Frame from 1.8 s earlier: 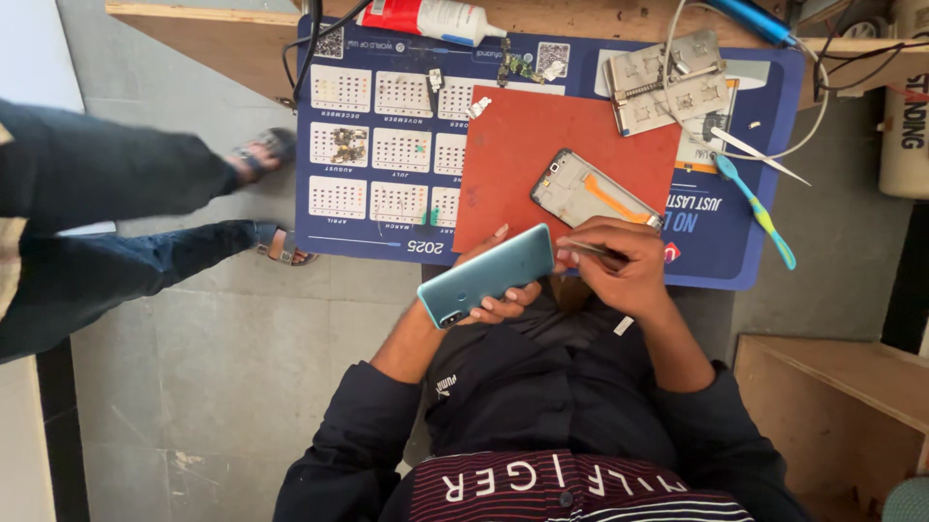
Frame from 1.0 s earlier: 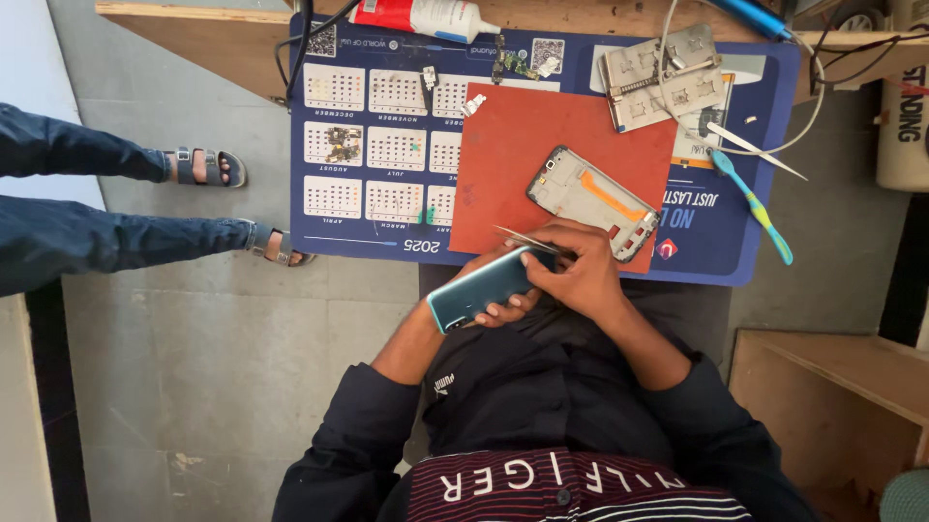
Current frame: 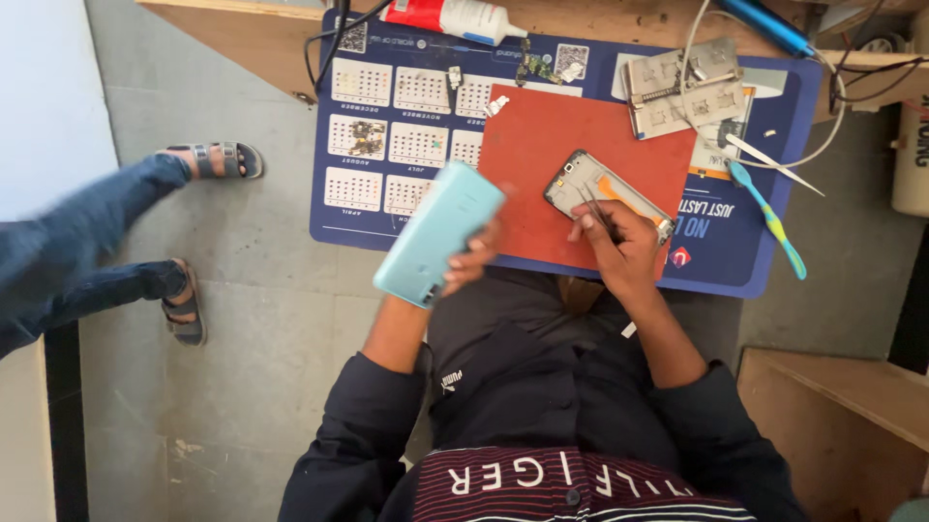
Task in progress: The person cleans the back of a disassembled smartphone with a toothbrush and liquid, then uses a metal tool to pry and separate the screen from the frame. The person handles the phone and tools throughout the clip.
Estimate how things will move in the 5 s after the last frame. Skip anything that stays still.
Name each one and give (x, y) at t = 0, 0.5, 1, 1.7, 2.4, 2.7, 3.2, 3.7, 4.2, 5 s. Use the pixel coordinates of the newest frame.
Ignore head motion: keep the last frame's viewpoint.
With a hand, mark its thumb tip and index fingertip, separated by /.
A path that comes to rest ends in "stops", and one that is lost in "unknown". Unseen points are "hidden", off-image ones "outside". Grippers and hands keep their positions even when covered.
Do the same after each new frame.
light blue phone body: (438, 233) (379, 215) (387, 214) (394, 215) (431, 192) (434, 189) (428, 184) (406, 170) (358, 159) (414, 166)
metal tweezers: (598, 215) (593, 216) (554, 235) (537, 252) (531, 259) stops
left hand: (439, 185)/(511, 193) (335, 179)/(418, 135) (337, 182)/(435, 135) (358, 175)/(436, 131) (403, 173)/(340, 137) (452, 190)/(386, 140) (450, 207)/(408, 150) (397, 176)/(388, 160) (363, 174)/(337, 158) (435, 192)/(403, 151)
right hand: (584, 213)/(578, 208) (573, 216)/(572, 221) (549, 247)/(551, 242) (542, 249)/(563, 250) (533, 251)/(559, 255) stops

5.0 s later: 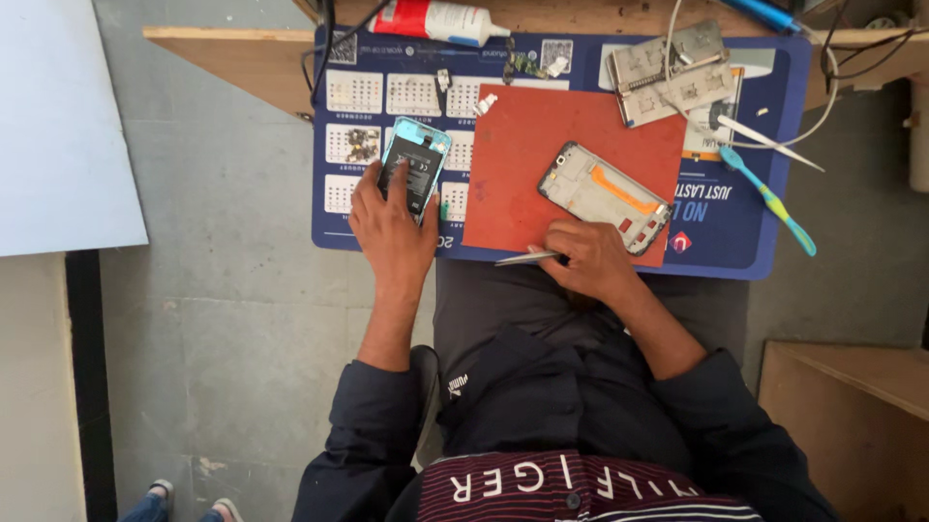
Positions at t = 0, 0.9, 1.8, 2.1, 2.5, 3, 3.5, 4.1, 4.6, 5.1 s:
light blue phone body: (411, 173) (419, 179) (417, 194) stops
phone screen frame with orange flex cable: (604, 197) (604, 197) (604, 197) (593, 199) (586, 206) (541, 225) stops
metal tweezers: (530, 257) (527, 257) (685, 217) (620, 202) (603, 215) (616, 223) (600, 244) (606, 253) (600, 252) (591, 252)
left hand: (435, 199)/(400, 160) (469, 203)/(423, 151) (524, 242)/(512, 178) (533, 256)/(532, 192) (534, 255)/(526, 188) (537, 254)/(503, 174) stops
right hand: (533, 251)/(558, 253) (533, 250)/(555, 251) (654, 183)/(650, 168) (581, 221)/(604, 176) (566, 238)/(583, 189) (588, 227)/(582, 196) (575, 231)/(572, 224) (578, 248)/(564, 242) (572, 252)/(560, 241) (563, 267)/(557, 244)

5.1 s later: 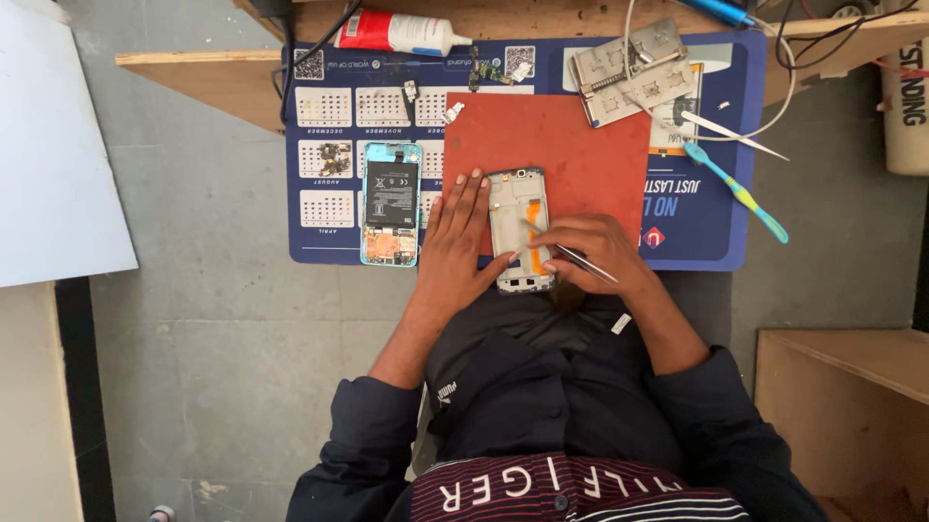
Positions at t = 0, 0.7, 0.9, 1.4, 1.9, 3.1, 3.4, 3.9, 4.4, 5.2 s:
metal tweezers: (570, 252) (603, 203) (575, 186) (572, 207) (568, 207) (566, 197) (566, 199) (560, 215) (545, 228) (598, 182)
left hand: (516, 253)/(483, 181) (517, 256)/(487, 184) (518, 261)/(491, 188) (521, 265)/(494, 193) (520, 267)/(494, 194) (521, 265)/(494, 192) (521, 265)/(494, 192) (518, 260)/(493, 189) (522, 259)/(479, 184) (494, 236)/(459, 174)
right hand: (544, 269)/(537, 246) (585, 203)/(584, 181) (585, 204)/(585, 182) (587, 214)/(583, 201) (574, 216)/(576, 204) (574, 207)/(577, 195) (574, 209)/(575, 198) (554, 225)/(569, 198) (542, 239)/(549, 228) (579, 185)/(571, 162)

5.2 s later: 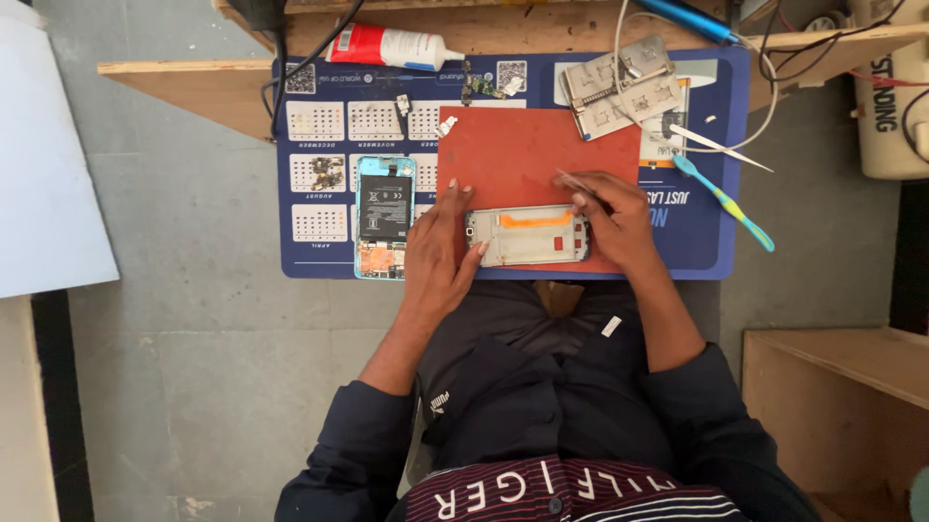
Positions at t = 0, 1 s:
left hand: (485, 244)/(450, 183) (508, 281)/(499, 205)
right hand: (568, 193)/(560, 171) (584, 195)/(584, 158)

